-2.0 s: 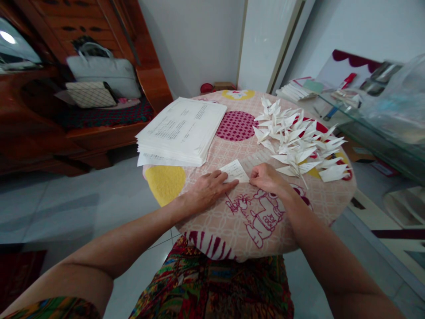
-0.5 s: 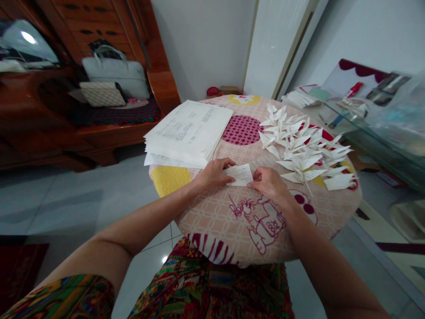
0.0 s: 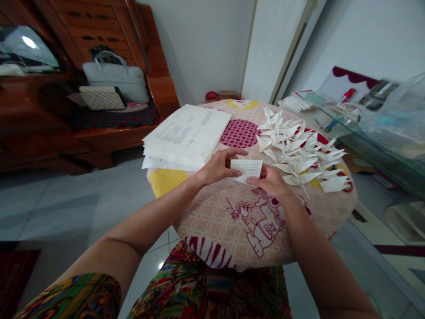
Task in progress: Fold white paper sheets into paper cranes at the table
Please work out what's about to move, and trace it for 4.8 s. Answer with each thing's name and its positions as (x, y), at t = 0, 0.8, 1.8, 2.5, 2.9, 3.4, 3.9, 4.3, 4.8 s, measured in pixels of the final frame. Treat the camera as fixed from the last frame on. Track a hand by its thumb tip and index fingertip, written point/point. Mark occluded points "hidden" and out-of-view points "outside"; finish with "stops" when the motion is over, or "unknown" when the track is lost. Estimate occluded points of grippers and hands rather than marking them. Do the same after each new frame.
left hand: (242, 175)/(246, 156) (247, 170)/(246, 155) (239, 174)/(237, 158) (229, 177)/(237, 175) (232, 177)/(232, 179) (232, 179)/(230, 182) (230, 179)/(228, 183) (230, 179)/(228, 181) (230, 178)/(231, 180)
right hand: (246, 181)/(246, 169) (244, 177)/(244, 172) (243, 177)/(247, 160) (248, 177)/(243, 173) (244, 180)/(242, 182) stops

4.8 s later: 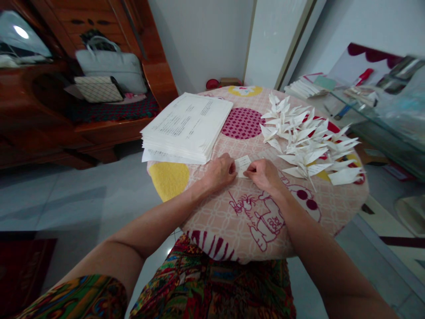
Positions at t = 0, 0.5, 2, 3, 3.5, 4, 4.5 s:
partly folded white paper: (242, 166) (243, 166) (245, 167) (242, 165) (254, 157) (253, 157) (250, 160)
left hand: (232, 171)/(233, 172) (234, 177)/(240, 180) (234, 181)/(240, 180) (234, 163)/(232, 165) (249, 148)/(247, 152) (249, 158)/(249, 150) (249, 159)/(249, 149)
right hand: (246, 172)/(247, 174) (252, 171)/(253, 176) (257, 170)/(253, 170) (248, 169)/(252, 167) (255, 162)/(253, 163) (250, 164)/(249, 165) (245, 169)/(244, 172)

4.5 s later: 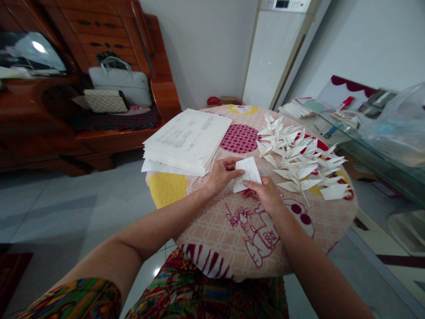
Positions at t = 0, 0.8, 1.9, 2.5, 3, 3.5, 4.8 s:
partly folded white paper: (247, 174) (240, 188) (244, 184) stops
left hand: (246, 173)/(246, 163) (238, 183)/(247, 172) (241, 193)/(239, 195) (239, 186)/(236, 188) stops
right hand: (242, 182)/(241, 185) (247, 188)/(251, 194) (249, 194)/(248, 199) (247, 188)/(246, 193) stops

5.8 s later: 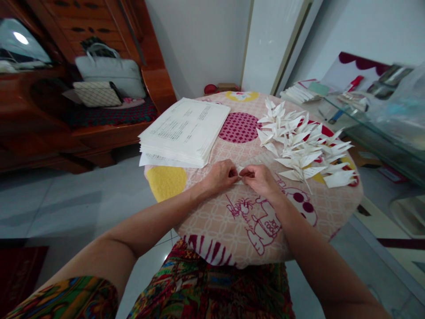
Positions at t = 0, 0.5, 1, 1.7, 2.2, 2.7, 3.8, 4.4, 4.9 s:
left hand: (235, 176)/(234, 177) (223, 181)/(227, 180) (227, 181)/(227, 184) (227, 182)/(227, 184) (221, 182)/(226, 184) (222, 180)/(223, 184) (230, 188)/(240, 189) (228, 191)/(236, 190) (218, 189)/(227, 190)
right hand: (244, 179)/(239, 178) (239, 182)/(239, 181) (244, 182)/(246, 177) (244, 179)/(246, 180) (246, 178)/(247, 182) (247, 177)/(246, 182) (246, 179)/(248, 181) (248, 183)/(250, 182) (251, 183)/(251, 183)

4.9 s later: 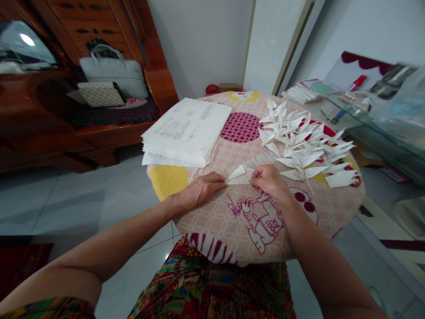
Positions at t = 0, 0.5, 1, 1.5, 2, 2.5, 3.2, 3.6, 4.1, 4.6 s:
partly folded white paper: (240, 176) (240, 176) (244, 166) (248, 166) (248, 169) (243, 177) stops
left hand: (220, 188)/(228, 189) (240, 169)/(245, 163) (249, 167)/(246, 165) (250, 169)/(247, 161) (247, 168)/(245, 154) (234, 174)/(235, 171) (235, 178)/(237, 173) (234, 179)/(236, 174) (234, 171)/(234, 174) (236, 171)/(231, 174)
right hand: (253, 183)/(252, 182) (253, 183)/(252, 182) (248, 171)/(254, 174) (251, 165)/(252, 171) (251, 168)/(255, 173) (246, 176)/(247, 167) (248, 181)/(243, 179) (248, 181)/(243, 180) (245, 180)/(243, 183) (243, 183)/(243, 183)

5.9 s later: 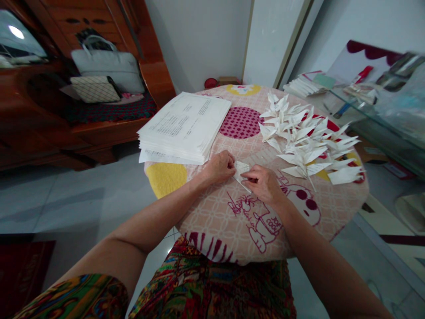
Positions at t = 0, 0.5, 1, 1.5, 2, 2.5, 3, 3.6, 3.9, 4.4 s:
right hand: (243, 182)/(239, 179) (243, 182)/(241, 184) (243, 182)/(238, 183) (243, 182)/(238, 184) (246, 182)/(239, 188) (252, 186)/(246, 195) (251, 186)/(244, 194) (252, 190)/(251, 200) (254, 192)/(252, 201) (247, 184)/(243, 189)

